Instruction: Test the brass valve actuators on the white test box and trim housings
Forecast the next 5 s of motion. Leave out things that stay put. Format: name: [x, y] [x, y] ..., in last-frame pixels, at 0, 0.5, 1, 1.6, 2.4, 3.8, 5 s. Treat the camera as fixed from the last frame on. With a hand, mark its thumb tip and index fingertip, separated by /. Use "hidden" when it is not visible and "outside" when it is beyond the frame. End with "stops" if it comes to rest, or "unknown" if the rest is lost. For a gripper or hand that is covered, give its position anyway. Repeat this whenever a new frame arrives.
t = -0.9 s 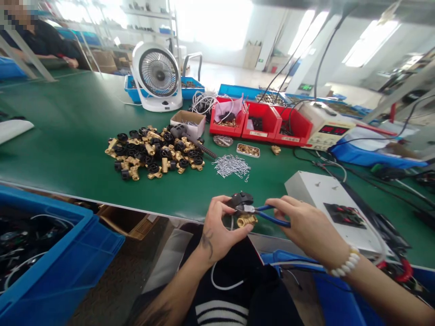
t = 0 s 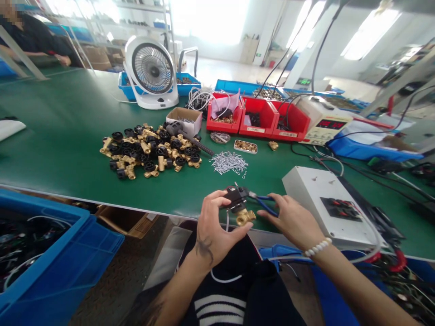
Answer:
black actuator with brass valve attached: [238, 202] [265, 212] [262, 222] [279, 237] [280, 242] [267, 225] [255, 211]
blue-handled cutting pliers: [263, 202] [267, 205] [272, 210] stops
left hand: [247, 222]/[231, 204] [279, 247]/[270, 214] [279, 241]/[257, 207] [296, 265]/[274, 213] [297, 273]/[274, 217] [277, 237]/[259, 208] [241, 207]/[240, 197]
right hand: [259, 206]/[267, 196] [274, 215]/[264, 191] [311, 191]/[311, 175] [322, 170]/[317, 178] [314, 177]/[313, 177] stops

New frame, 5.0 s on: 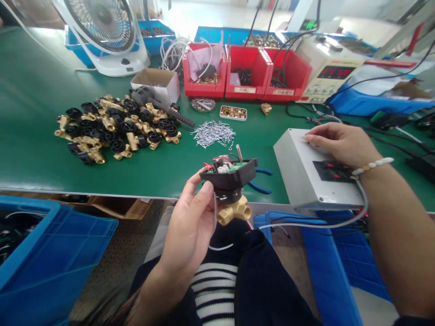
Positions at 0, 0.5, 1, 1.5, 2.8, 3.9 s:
black actuator with brass valve attached: [230, 182] [233, 186] [197, 215] [191, 211] [195, 207] [214, 179]
left hand: [211, 180]/[213, 169] [209, 180]/[232, 177] [210, 199]/[226, 197] [205, 196]/[222, 197] [202, 193]/[212, 207] [191, 176]/[220, 167]
right hand: [305, 139]/[306, 138] [305, 139]/[305, 138] [305, 140]/[304, 137] [307, 134]/[305, 132] [309, 133]/[307, 134] [310, 177]/[303, 170]

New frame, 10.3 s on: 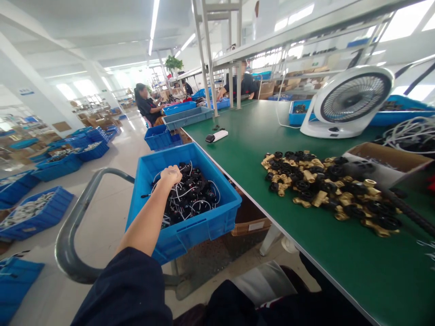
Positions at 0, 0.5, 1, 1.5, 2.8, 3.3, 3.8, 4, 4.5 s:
black actuator housing with white cable: hidden hidden [289, 160] outside outside outside outside outside hidden

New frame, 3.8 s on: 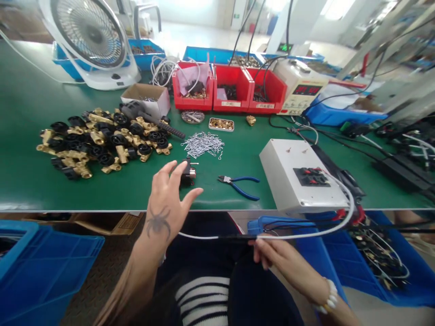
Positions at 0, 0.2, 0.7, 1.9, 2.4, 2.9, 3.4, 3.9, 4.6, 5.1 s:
black actuator housing with white cable: [187, 173] [189, 175] [218, 210] [246, 234] [248, 237] [246, 234] [245, 233] [238, 229] [232, 226] [213, 200]
white test lead with black connector: [343, 224] [333, 222] stops
left hand: [202, 189]/[188, 166] [194, 183]/[181, 158] [196, 212]/[211, 188] [214, 225]/[231, 200] [219, 229]/[235, 202] [216, 221]/[232, 200] [213, 218]/[231, 200] [207, 215]/[225, 198] [228, 231]/[234, 212] [199, 180]/[199, 180]
right hand: [254, 242]/[251, 256] [271, 263]/[264, 260] [291, 143]/[286, 148] [296, 135]/[288, 149] [297, 135]/[288, 149] [296, 136]/[288, 149] [297, 134]/[288, 148] [298, 139]/[293, 145] [228, 248]/[229, 201] [205, 213]/[213, 188]

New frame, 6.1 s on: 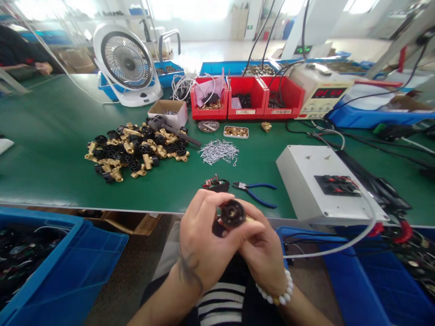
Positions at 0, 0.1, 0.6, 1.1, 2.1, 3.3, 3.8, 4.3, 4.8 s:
blue-handled cutting pliers: [255, 191] [255, 191] [255, 191] [252, 200] [262, 232] [262, 247] [266, 247] [258, 244] [245, 240]
brass valve with round black cap: [232, 215] [240, 222] [242, 226] [222, 207] [234, 238] [225, 224] [227, 234] [220, 236] [212, 240]
left hand: [255, 214]/[233, 196] [267, 227]/[240, 203] [264, 242]/[243, 207] [223, 204]/[229, 197] [234, 235]/[246, 234] [246, 241]/[229, 201] [253, 245]/[229, 211] [246, 243]/[228, 216] [234, 235]/[224, 228]
right hand: [226, 228]/[232, 200] [232, 229]/[232, 209] [243, 243]/[243, 209] [259, 189]/[258, 195] [263, 224]/[257, 235] [254, 227]/[252, 273] [252, 231]/[245, 269] [246, 231]/[243, 273] [232, 225]/[233, 267]

